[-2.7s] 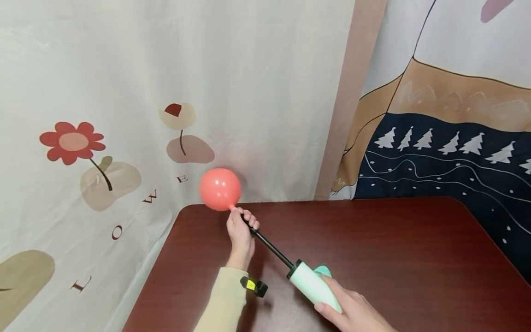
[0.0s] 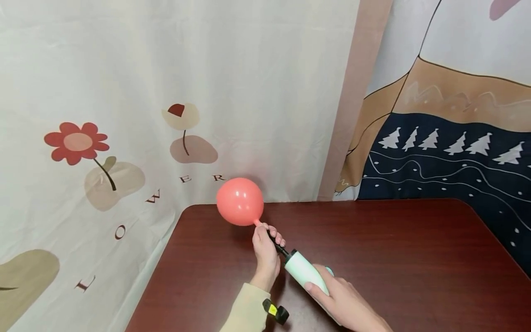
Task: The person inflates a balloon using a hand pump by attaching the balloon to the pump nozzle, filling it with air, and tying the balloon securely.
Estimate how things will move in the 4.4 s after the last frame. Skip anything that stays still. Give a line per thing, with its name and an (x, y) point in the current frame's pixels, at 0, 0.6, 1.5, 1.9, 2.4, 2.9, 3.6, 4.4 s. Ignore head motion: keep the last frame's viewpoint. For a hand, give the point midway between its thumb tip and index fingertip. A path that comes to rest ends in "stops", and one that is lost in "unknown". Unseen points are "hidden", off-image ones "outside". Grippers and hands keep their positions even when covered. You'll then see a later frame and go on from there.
red balloon: (240, 202) (215, 194) (237, 196) (218, 205) (242, 204) (221, 205) (240, 199) (228, 195)
mint green hand pump: (302, 270) (306, 278) (297, 271) (308, 290) (296, 272) (318, 291) (298, 270) (309, 286)
left hand: (259, 228) (231, 214) (249, 223) (234, 223) (261, 231) (239, 222) (256, 227) (247, 221)
right hand: (300, 278) (305, 292) (296, 285) (307, 300) (295, 285) (317, 301) (297, 283) (308, 296)

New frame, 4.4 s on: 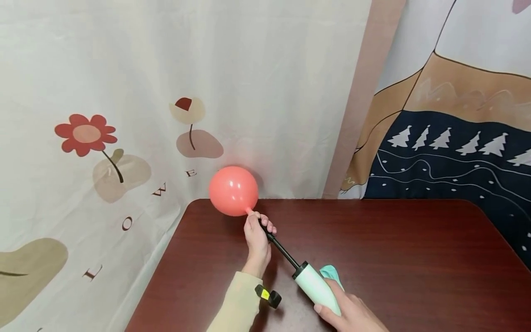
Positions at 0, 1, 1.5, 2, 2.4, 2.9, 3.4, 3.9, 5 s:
red balloon: (233, 191) (252, 193) (223, 187) (230, 187) (252, 199) (270, 196) (272, 198) (273, 201) (307, 206)
mint green hand pump: (312, 284) (301, 265) (303, 273) (311, 271) (361, 260) (421, 260) (422, 263) (420, 263) (424, 266)
left hand: (251, 217) (263, 218) (228, 207) (239, 211) (262, 222) (275, 232) (276, 233) (278, 235) (304, 248)
right hand: (311, 293) (296, 272) (303, 283) (311, 281) (362, 272) (423, 276) (427, 281) (417, 265) (312, 239)

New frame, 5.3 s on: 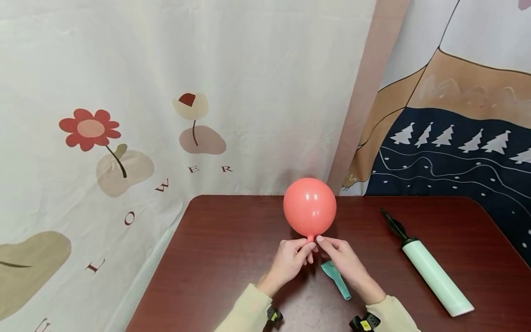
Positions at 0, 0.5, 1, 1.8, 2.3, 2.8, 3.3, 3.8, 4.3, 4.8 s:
red balloon: (309, 207) (310, 209) (316, 211) (328, 190) (330, 187) (305, 204) (297, 219) (291, 223) (283, 222) (278, 215)
left hand: (308, 251) (308, 257) (313, 260) (315, 267) (322, 269) (322, 276) (314, 245) (318, 241) (307, 234) (297, 224)
right hand: (308, 241) (303, 249) (304, 248) (321, 228) (322, 228) (314, 237) (312, 246) (308, 246) (304, 242) (308, 239)

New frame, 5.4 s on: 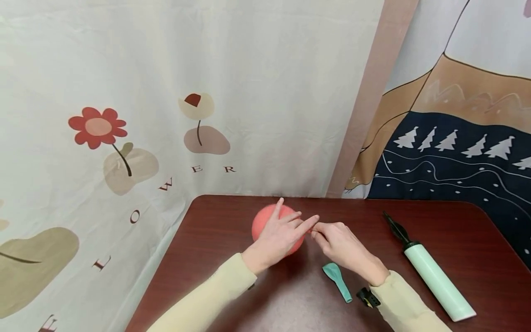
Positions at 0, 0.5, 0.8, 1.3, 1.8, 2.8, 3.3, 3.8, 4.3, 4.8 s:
red balloon: (278, 229) (278, 212) (275, 223) (267, 231) (266, 223) (301, 284) (307, 292) (301, 253) (296, 252) (296, 253)
left hand: (299, 227) (297, 227) (300, 233) (294, 231) (287, 224) (325, 256) (311, 237) (292, 206) (294, 210) (307, 228)
right hand: (305, 237) (306, 235) (305, 238) (316, 241) (334, 240) (323, 202) (317, 210) (314, 231) (308, 238) (308, 231)

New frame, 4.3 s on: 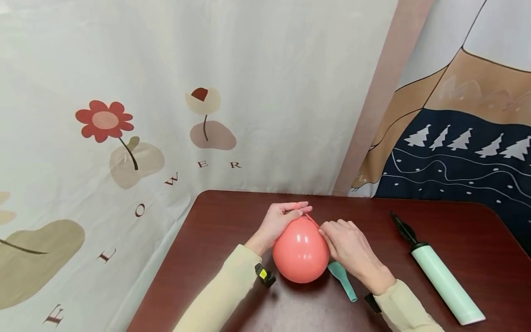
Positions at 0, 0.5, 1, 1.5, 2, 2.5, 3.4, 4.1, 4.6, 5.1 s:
red balloon: (301, 250) (301, 252) (306, 259) (306, 273) (304, 280) (306, 284) (310, 279) (317, 272) (317, 271) (316, 275)
left hand: (300, 208) (313, 226) (320, 232) (312, 226) (310, 234) (314, 240) (314, 237) (312, 227) (312, 227) (313, 231)
right hand: (314, 237) (314, 229) (315, 224) (310, 223) (310, 233) (316, 242) (316, 241) (315, 230) (313, 231) (318, 238)

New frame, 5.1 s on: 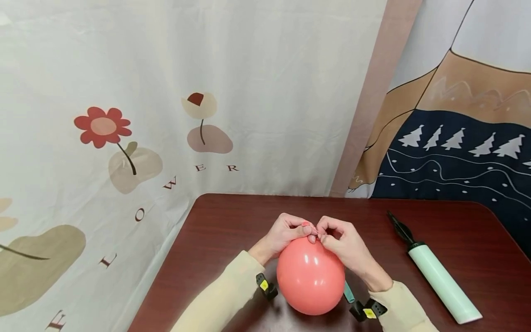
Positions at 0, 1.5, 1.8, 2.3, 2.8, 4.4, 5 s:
red balloon: (311, 276) (304, 282) (302, 281) (300, 283) (317, 272) (309, 247) (312, 241)
left hand: (308, 232) (305, 233) (308, 235) (306, 243) (302, 238) unknown
right hand: (313, 239) (313, 232) (313, 231) (310, 231) (310, 226) stops

